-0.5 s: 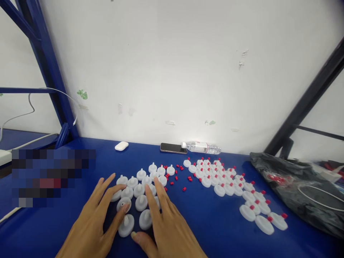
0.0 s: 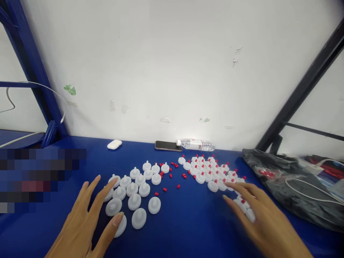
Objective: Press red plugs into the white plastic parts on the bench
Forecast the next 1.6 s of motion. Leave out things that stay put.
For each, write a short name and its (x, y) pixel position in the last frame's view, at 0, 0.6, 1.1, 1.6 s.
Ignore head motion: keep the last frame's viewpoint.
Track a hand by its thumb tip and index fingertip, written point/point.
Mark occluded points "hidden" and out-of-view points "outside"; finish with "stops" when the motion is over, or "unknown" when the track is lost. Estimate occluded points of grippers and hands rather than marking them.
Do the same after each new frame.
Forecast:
white plastic part with red plug: (240, 206) (195, 215) (151, 219) (155, 214)
white plastic part: (154, 205) (154, 205) (150, 200) (151, 198)
left hand: (115, 211)/(113, 182) (118, 212)/(117, 182) (128, 235)/(144, 204) (128, 237)/(145, 207)
right hand: (226, 200)/(222, 186) (200, 211)/(191, 208) (155, 213)/(145, 215) (159, 209)/(156, 216)

